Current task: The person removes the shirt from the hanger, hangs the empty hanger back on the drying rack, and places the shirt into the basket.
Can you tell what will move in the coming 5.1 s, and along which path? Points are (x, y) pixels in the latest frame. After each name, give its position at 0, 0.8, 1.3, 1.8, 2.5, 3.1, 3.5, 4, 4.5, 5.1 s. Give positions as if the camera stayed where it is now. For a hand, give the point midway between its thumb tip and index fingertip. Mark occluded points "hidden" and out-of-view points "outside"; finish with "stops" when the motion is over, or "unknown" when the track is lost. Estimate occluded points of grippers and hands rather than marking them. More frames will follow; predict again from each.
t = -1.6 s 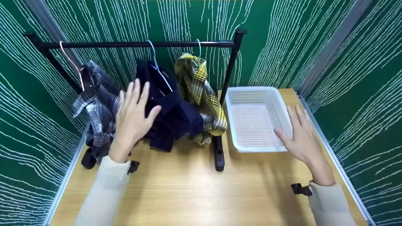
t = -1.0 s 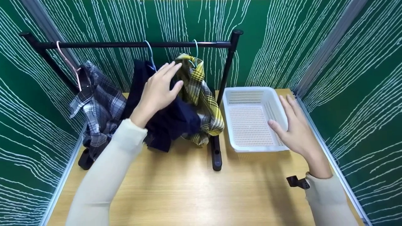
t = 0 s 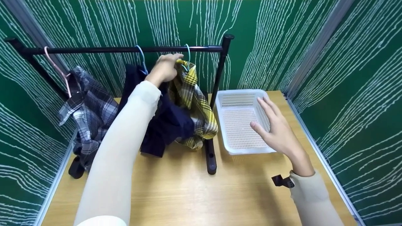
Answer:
yellow plaid shirt: (193, 104) (197, 107) (201, 107) (204, 107) (208, 106) (215, 110) (220, 114) (218, 119) (219, 123) (221, 124)
turquoise wire hanger: (186, 72) (187, 75) (190, 77) (194, 80) (202, 79) (212, 84) (218, 89) (220, 97) (223, 104) (227, 107)
left hand: (187, 61) (183, 67) (183, 71) (183, 71) (191, 66) (200, 72) (204, 77) (203, 88) (211, 94) (204, 97)
right hand: (262, 109) (260, 112) (259, 112) (257, 110) (259, 105) (264, 101) (265, 97) (252, 102) (253, 107) (258, 109)

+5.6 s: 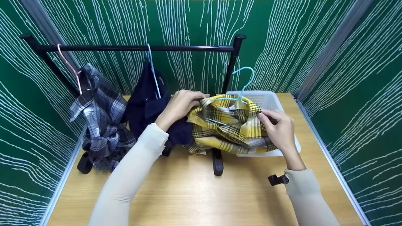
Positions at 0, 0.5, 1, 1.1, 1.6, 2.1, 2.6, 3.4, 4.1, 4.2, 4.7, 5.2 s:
turquoise wire hanger: (235, 109) (234, 108) (233, 108) (233, 108) (230, 105) (229, 100) (227, 98) (226, 99) stops
left hand: (212, 100) (218, 98) (226, 94) (226, 94) (231, 92) (235, 89) (234, 88) (230, 88) (228, 87) stops
right hand: (267, 112) (264, 110) (262, 109) (262, 108) (259, 107) (256, 106) (253, 106) (262, 114) (273, 118) (274, 119) (277, 120) (277, 115)

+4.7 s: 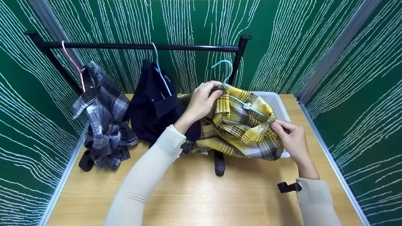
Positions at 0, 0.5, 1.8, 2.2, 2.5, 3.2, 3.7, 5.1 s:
turquoise wire hanger: (227, 100) (227, 100) (226, 101) (225, 100) (223, 98) (220, 97) (219, 96) (220, 99)
left hand: (230, 88) (230, 87) (230, 89) (229, 88) (227, 87) (225, 84) (223, 83) (227, 88)
right hand: (280, 122) (281, 116) (281, 120) (280, 124) (282, 123) (285, 118) (285, 115) (266, 100)

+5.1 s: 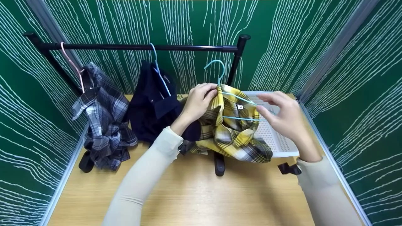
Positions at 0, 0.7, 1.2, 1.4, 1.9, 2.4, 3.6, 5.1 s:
turquoise wire hanger: (220, 99) (221, 100) (225, 101) (229, 102) (245, 102) (257, 101) (269, 90) (251, 89)
left hand: (226, 87) (227, 90) (232, 91) (232, 91) (228, 90) (224, 94) (212, 111) (216, 107)
right hand: (266, 99) (251, 101) (255, 102) (260, 100) (276, 96) (288, 95) (305, 89) (284, 89)

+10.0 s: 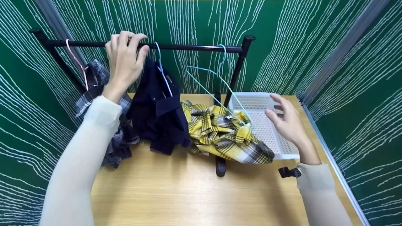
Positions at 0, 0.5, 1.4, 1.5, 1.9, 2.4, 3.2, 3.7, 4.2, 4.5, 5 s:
yellow plaid shirt: (225, 134) (225, 134) (224, 133) (224, 133) (221, 132) (217, 132) (213, 133) (212, 133) (218, 134) (229, 134) (242, 132)
left hand: (156, 40) (190, 74) (224, 114) (224, 115) (219, 120) (218, 123) (216, 133) (214, 134) (216, 127) (230, 126) (243, 124)
right hand: (276, 101) (277, 113) (254, 125) (252, 126) (242, 130) (227, 134) (218, 140) (220, 136) (226, 131) (238, 129) (256, 126)

